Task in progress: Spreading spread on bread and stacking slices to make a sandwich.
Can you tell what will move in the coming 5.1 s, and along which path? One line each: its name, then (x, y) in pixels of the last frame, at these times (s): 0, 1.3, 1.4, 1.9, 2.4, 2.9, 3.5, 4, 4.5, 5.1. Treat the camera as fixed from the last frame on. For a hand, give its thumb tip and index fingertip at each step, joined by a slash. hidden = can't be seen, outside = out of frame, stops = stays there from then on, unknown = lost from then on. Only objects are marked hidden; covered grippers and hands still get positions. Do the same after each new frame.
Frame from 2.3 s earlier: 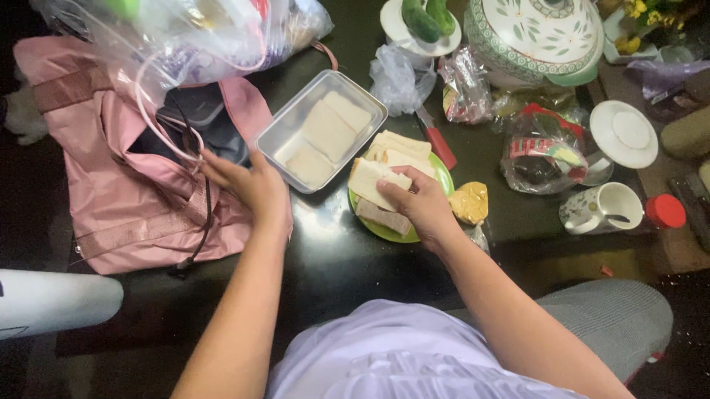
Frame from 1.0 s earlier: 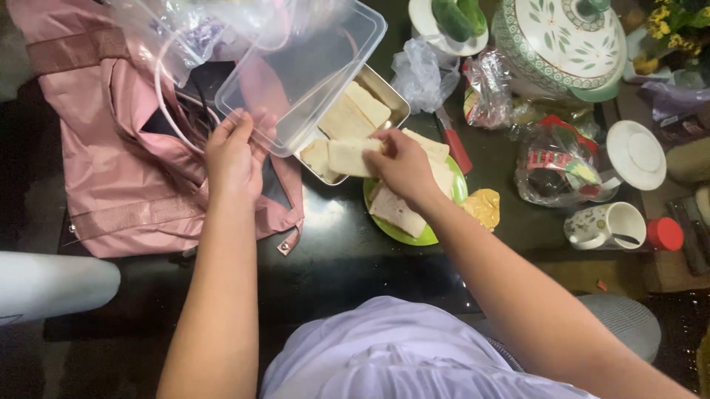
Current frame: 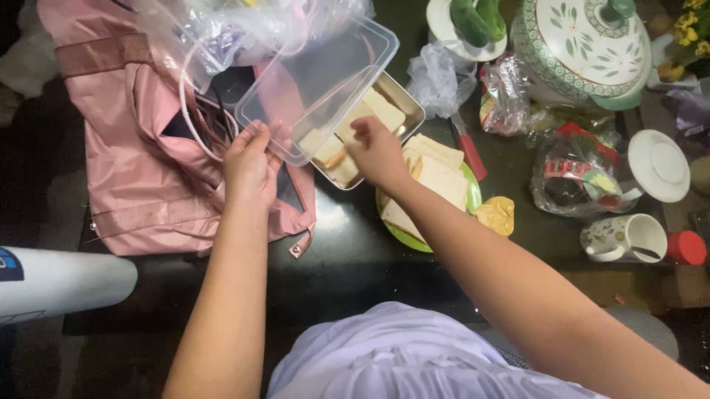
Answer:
clear plastic container lid: (317, 86) (369, 128) (372, 128) (389, 137) stops
white bread slice: (440, 184) (440, 184) (440, 184) (440, 184) (460, 187) (454, 195) (422, 175) (440, 191) (452, 185) (464, 184)
plastic bag of yellow spread: (495, 216) (495, 216) (495, 216) (495, 216) (495, 216) (495, 216) (503, 219) (530, 213) (531, 205) (532, 202)
left hand: (263, 126)/(263, 121) (328, 160)/(286, 133) (331, 159)/(298, 127) (428, 198)/(425, 181) (448, 213)/(459, 196) (448, 182)/(449, 176) (393, 170)/(404, 166) (439, 211)/(444, 177) (453, 192)/(462, 173) (458, 173)/(479, 175)
right hand: (349, 145)/(357, 125) (445, 137)/(441, 123) (458, 154)/(454, 130) (493, 229)/(500, 218) (496, 245)/(498, 235) (514, 237)/(523, 225) (507, 211)/(512, 213) (552, 202)/(544, 202) (553, 177)/(522, 175) (560, 172)/(516, 176)

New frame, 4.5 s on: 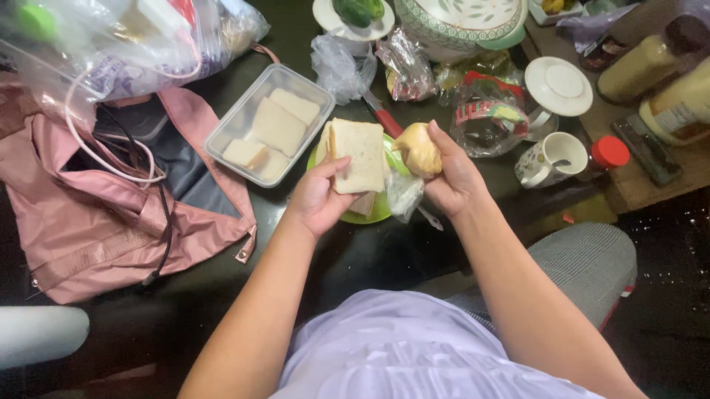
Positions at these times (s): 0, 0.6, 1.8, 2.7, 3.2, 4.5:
white bread slice: (357, 156) (365, 150) (379, 174) (375, 170) (373, 170) (371, 166)
plastic bag of yellow spread: (419, 151) (413, 146) (403, 128) (402, 147) (406, 146) (415, 131)
left hand: (346, 158)/(358, 141) (342, 139)/(368, 137) (357, 146)/(385, 146) (352, 141)/(384, 144) (351, 139)/(382, 142) (347, 140)/(374, 140)
right hand: (435, 121)/(410, 127) (433, 114)/(399, 129) (405, 104)/(402, 115) (399, 126)/(400, 139) (406, 125)/(406, 138) (415, 110)/(416, 122)

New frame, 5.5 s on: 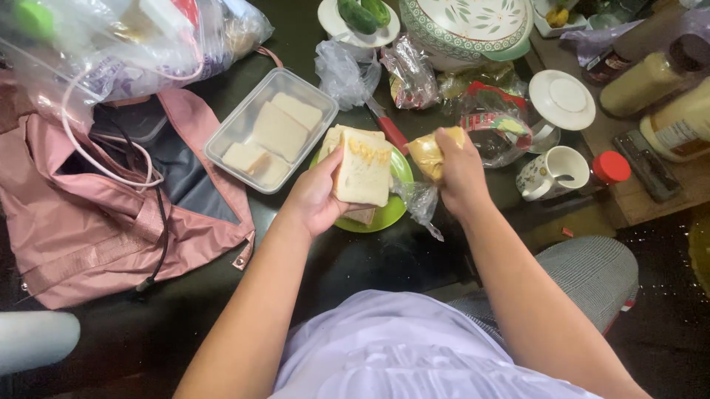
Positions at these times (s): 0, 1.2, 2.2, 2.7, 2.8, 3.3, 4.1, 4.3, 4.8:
white bread slice: (364, 168) (352, 169) (358, 166) (350, 151) (350, 151) (332, 153) (338, 157) stops
plastic bag of yellow spread: (434, 153) (428, 183) stops
metal spoon: (427, 223) (427, 223) (415, 207) (431, 183) (427, 178) (392, 166) (342, 174) (337, 175) (332, 180)
left hand: (340, 144)/(369, 145) (326, 150)/(350, 146) (331, 148)/(354, 142) (316, 138)/(345, 125) (315, 135)/(343, 120) (290, 135)/(331, 120) (315, 148)/(330, 122) (316, 149)/(333, 123) (321, 148)/(340, 127)
right hand: (441, 130)/(436, 133) (427, 183)/(430, 175) (415, 213)/(417, 208) (429, 198)/(428, 194) (428, 193)/(426, 187) (411, 184)/(409, 176) (379, 194)/(375, 183) stops

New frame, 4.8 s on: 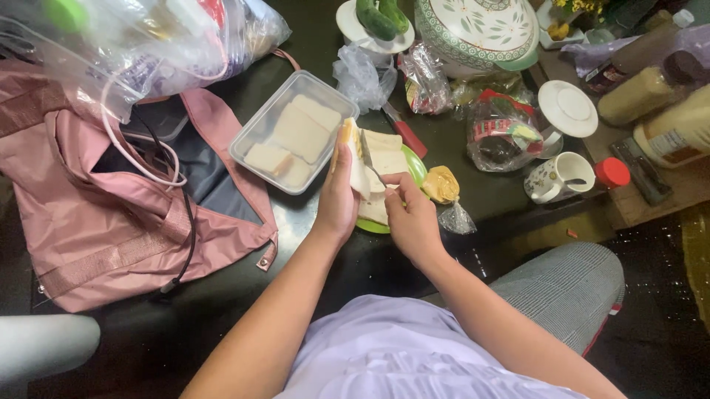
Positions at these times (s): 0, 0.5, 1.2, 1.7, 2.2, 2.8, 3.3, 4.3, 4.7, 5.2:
white bread slice: (355, 158) (365, 167) (360, 166) (359, 166) (360, 171) (342, 163) (333, 159) (335, 145) (337, 146) (327, 148)
metal spoon: (376, 172) (377, 165) (391, 156) (391, 156) (387, 156) (375, 159) (371, 161) (380, 148) (358, 169) (361, 133)
left hand: (337, 145)/(352, 126) (350, 149)/(358, 129) (317, 134)/(368, 132) (312, 132)/(364, 131) (314, 134)/(370, 134) (291, 133)/(347, 127) (281, 129)/(339, 121) (281, 114)/(343, 110) (287, 113)/(350, 107) (273, 113)/(335, 108)
right hand: (388, 192)/(383, 181) (392, 189)/(388, 177) (413, 178)/(408, 165) (412, 178)/(406, 165) (407, 180)/(400, 167) (396, 178)/(387, 165) (388, 177)/(380, 163) (396, 173)/(392, 157) (384, 188)/(374, 174) (387, 156)/(378, 142)

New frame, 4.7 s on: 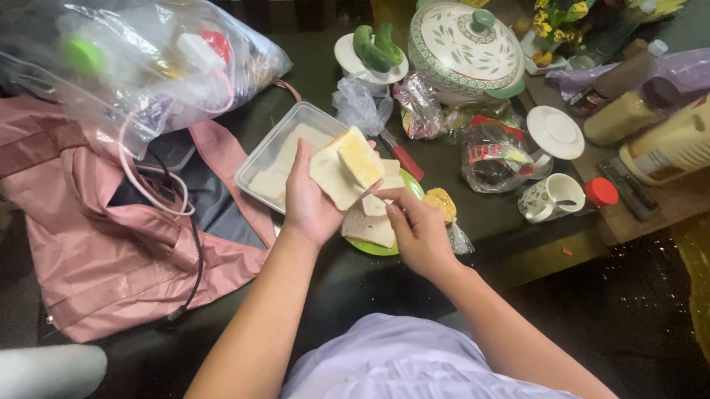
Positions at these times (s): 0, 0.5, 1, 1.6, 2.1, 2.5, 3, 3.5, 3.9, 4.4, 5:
white bread slice: (345, 168) (335, 172) (350, 168) (356, 161) (360, 162) (369, 161) (374, 161) (367, 169) (358, 168) (362, 169) (364, 170)
metal spoon: (365, 190) (375, 167) (444, 150) (462, 122) (469, 127) (492, 130) (507, 129) (510, 135) (509, 131) (501, 130) (487, 136)
left hand: (298, 139)/(356, 133) (286, 140)/(342, 133) (300, 138)/(356, 130) (311, 133)/(358, 125) (318, 137)/(360, 128) (333, 135)/(370, 129) (341, 139)/(374, 132) (340, 145)/(367, 139) (329, 147)/(354, 140) (333, 150)/(360, 142) (330, 149)/(362, 142)
right hand: (390, 208)/(380, 194) (393, 178)/(384, 164) (418, 162)/(410, 148) (417, 153)/(406, 141) (414, 166)/(404, 154) (430, 175)/(419, 164) (439, 175)/(428, 164) (438, 176)/(429, 167) (446, 169)/(442, 156) (431, 170)/(427, 156) (427, 173)/(423, 157)

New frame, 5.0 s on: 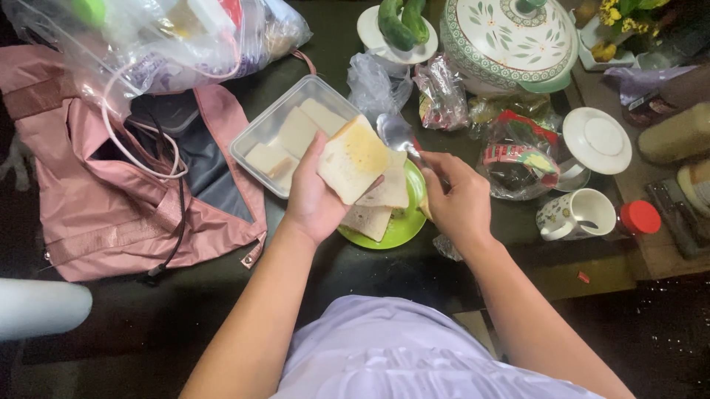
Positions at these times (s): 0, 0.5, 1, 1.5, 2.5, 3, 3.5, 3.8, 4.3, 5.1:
white bread slice: (354, 160) (338, 152) (353, 162) (361, 167) (381, 182) (378, 179) (376, 176) (379, 177) (380, 176) (352, 163)
plastic bag of yellow spread: (427, 207) (427, 207) (443, 204) (445, 208) (437, 139) (435, 142) (429, 143) (425, 144) (431, 148) (445, 204)
metal spoon: (409, 149) (413, 192) (407, 219) stops
left hand: (315, 133)/(357, 129) (298, 131)/(337, 119) (316, 140)/(355, 133) (325, 142)/(362, 136) (363, 155)/(394, 146) (359, 152)/(390, 144) (358, 149)/(391, 142) (361, 150)/(394, 142) (359, 148)/(393, 141) (322, 140)/(356, 134)
right hand: (426, 171)/(424, 153) (410, 214)/(413, 202) (447, 197)/(467, 189) (437, 200)/(439, 201) (433, 120)/(444, 126) (433, 125)/(447, 135) (425, 123)/(439, 133) (423, 123)/(435, 133) (434, 127)/(446, 137) (446, 187)/(441, 191)

